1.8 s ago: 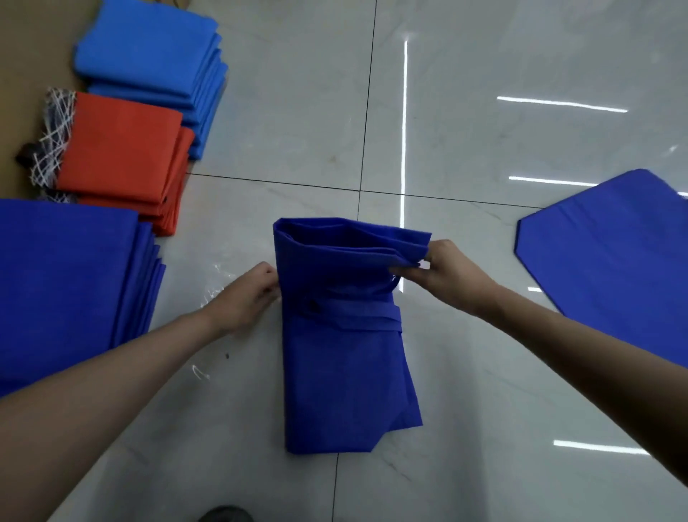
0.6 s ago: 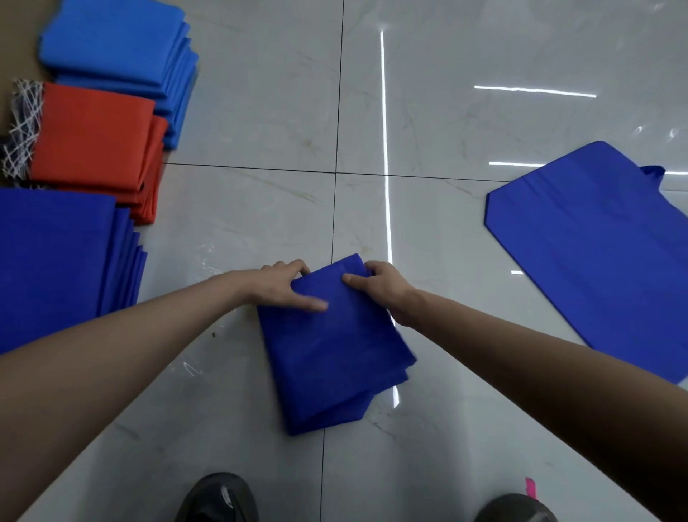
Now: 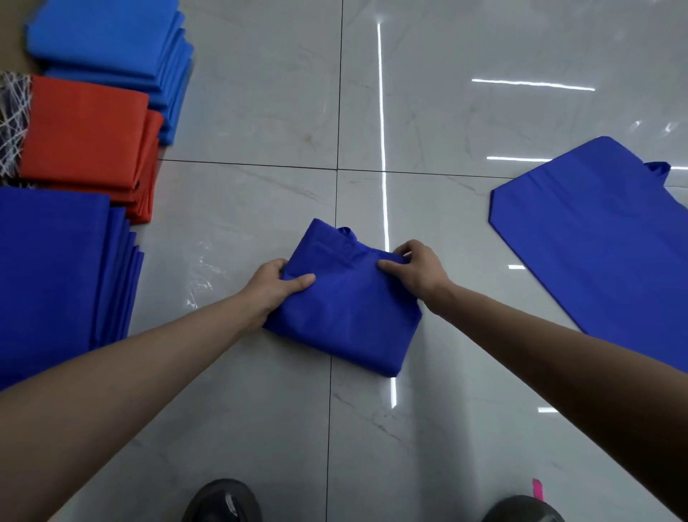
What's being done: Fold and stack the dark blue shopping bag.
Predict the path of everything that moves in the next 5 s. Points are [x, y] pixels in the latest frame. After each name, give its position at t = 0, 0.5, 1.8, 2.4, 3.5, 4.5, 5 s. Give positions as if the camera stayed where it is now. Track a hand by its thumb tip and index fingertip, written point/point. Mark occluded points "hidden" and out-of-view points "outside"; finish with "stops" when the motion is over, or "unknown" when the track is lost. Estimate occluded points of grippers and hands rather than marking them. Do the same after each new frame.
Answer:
dark blue shopping bag: [346, 301] [350, 310] [352, 318] [341, 312] [57, 278] [73, 269] [44, 254]
left hand: [317, 278]/[305, 273] [341, 300]/[334, 273] [347, 330]/[339, 301] [312, 280]/[314, 261] [22, 287]/outside [34, 262]/[5, 248] [50, 252]/[27, 226]
right hand: [378, 259]/[392, 258] [361, 280]/[365, 264] [367, 332]/[376, 296] [381, 309]/[403, 294] [61, 233]/[76, 185] [94, 251]/[135, 253] [114, 251]/[143, 228]

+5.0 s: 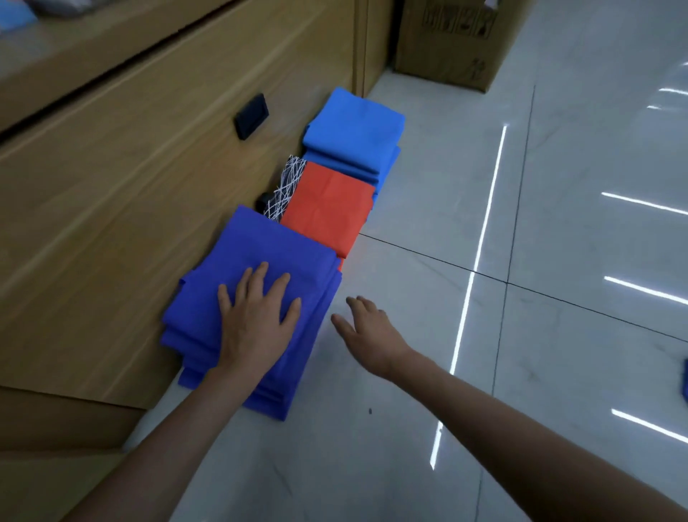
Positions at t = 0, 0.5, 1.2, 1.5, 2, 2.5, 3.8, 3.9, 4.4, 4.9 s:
dark blue shopping bag: [253, 282] [293, 292] stops
dark blue shopping bag: [685, 382] [685, 382] outside outside [646, 398] [645, 388] [555, 373] [553, 381] [544, 409] [546, 416]
left hand: [295, 300]/[283, 274] [510, 324]/[508, 308] [567, 399]/[562, 366] [569, 436]/[589, 382] [470, 389]/[508, 367] [438, 391]/[464, 366] [525, 379]/[499, 330] [521, 376]/[500, 329] [509, 374]/[488, 332] [512, 387]/[487, 338]
right hand: [335, 313]/[348, 295] [573, 363]/[562, 338] outside outside/[657, 436] [588, 497]/[562, 447] outside [607, 390]/[630, 364] [600, 399]/[622, 387] [573, 408]/[568, 424] [584, 406]/[602, 395]

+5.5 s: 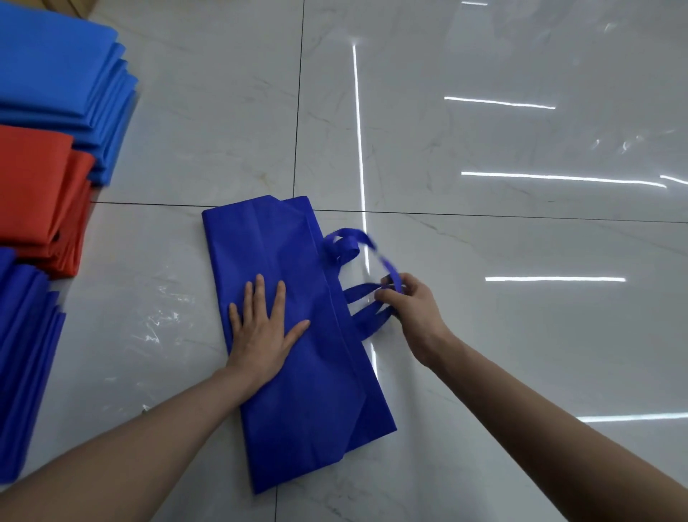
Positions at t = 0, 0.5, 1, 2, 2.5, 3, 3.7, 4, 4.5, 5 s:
dark blue shopping bag: [301, 344] [302, 342] [301, 338] [306, 336] [300, 333] [291, 340] [272, 252] [269, 265] [261, 263] [262, 268]
left hand: [306, 317]/[276, 276] [307, 293]/[293, 262] [292, 294]/[277, 259] [268, 327]/[266, 288] [246, 347]/[304, 316] [207, 378]/[260, 332] [243, 288]/[243, 293] [239, 288]/[207, 295] [247, 268]/[242, 242] [242, 256]/[234, 228]
right hand: [374, 296]/[377, 284] [396, 270]/[405, 229] [318, 303]/[321, 267] [355, 282]/[347, 264] [318, 375]/[288, 336] [356, 351]/[325, 325] [330, 269]/[332, 292] [332, 271]/[335, 290] [281, 275]/[287, 253] [255, 254]/[252, 226]

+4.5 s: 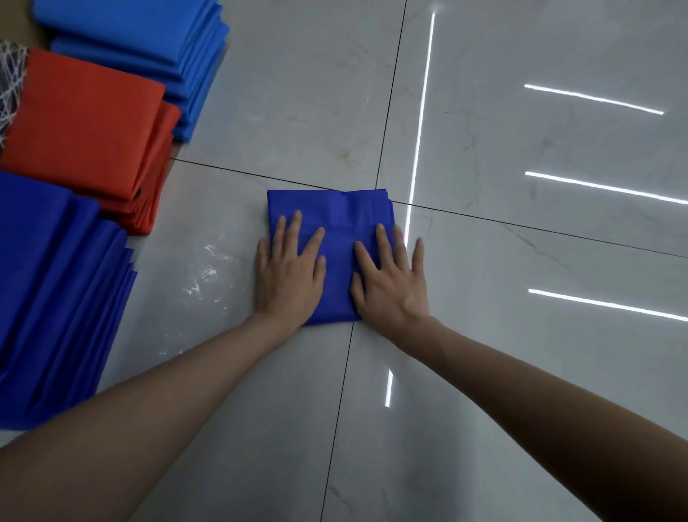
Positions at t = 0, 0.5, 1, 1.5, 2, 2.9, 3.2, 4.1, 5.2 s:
dark blue shopping bag: [333, 254] [333, 261] [332, 259] [312, 285] [245, 265] outside outside outside outside
left hand: [318, 257]/[316, 227] [314, 242]/[309, 210] [316, 240]/[301, 207] [273, 245]/[269, 240] [147, 256]/[158, 239] outside outside outside outside
right hand: [356, 272]/[361, 246] [329, 243]/[328, 210] [345, 299]/[368, 257] [356, 298]/[374, 254] [291, 223]/[310, 237] outside/[33, 234] outside outside outside

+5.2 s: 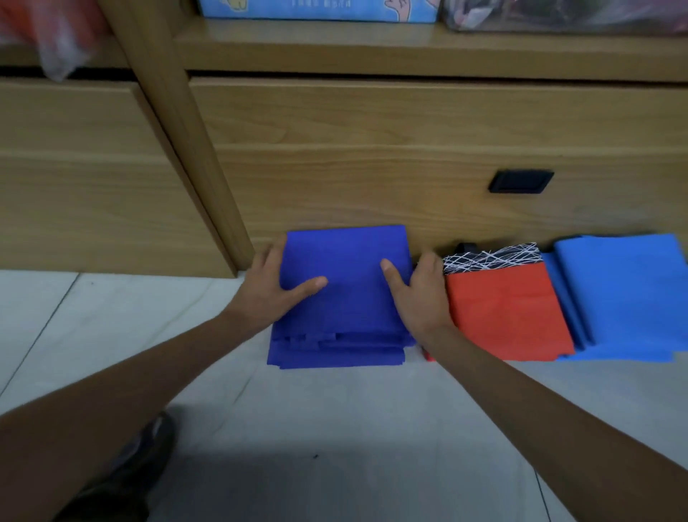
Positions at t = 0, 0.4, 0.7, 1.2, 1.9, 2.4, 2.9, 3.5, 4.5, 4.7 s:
dark blue shopping bag: [344, 282] [344, 280] [339, 283] [344, 280] [317, 282] stops
stack of folded red bags: [505, 305] [505, 305] [505, 305] [505, 305] [480, 308] [459, 310] [461, 304] [484, 322] [472, 303] [472, 303]
stack of folded light blue bags: [623, 293] [623, 293] [623, 293] [623, 293] [623, 293] [623, 293] [623, 293] [623, 293] [618, 297] [595, 304]
left hand: [327, 278]/[294, 232] [301, 373]/[304, 282] [314, 350]/[305, 284] [363, 344]/[342, 264] [488, 303]/[432, 294] [441, 298]/[406, 280] [443, 300]/[402, 283] [506, 389]/[501, 317] [590, 294]/[560, 279] [599, 294]/[525, 279]
right hand: [384, 261]/[411, 249] [361, 364]/[387, 280] [361, 356]/[370, 285] [384, 350]/[404, 284] [493, 298]/[515, 294] [476, 307]/[500, 288] [485, 304]/[507, 292] [523, 333]/[540, 325] [655, 279]/outside [632, 286]/[641, 293]

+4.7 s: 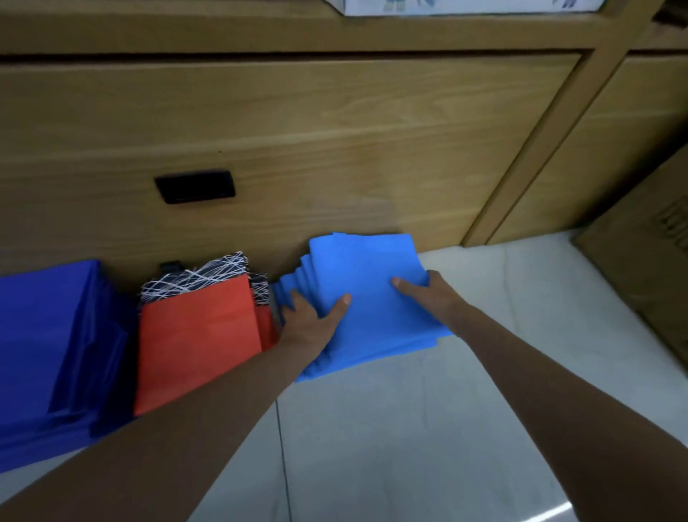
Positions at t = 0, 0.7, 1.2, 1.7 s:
stack of folded light blue bags: [365, 299] [344, 295] [339, 297] [337, 298]
left hand: [349, 292]/[297, 287] [333, 300]/[278, 275] [332, 347]/[336, 295] [322, 367]/[333, 292]
right hand: [385, 276]/[415, 276] [383, 280]/[398, 278] [382, 272]/[385, 273] [397, 344]/[389, 278]

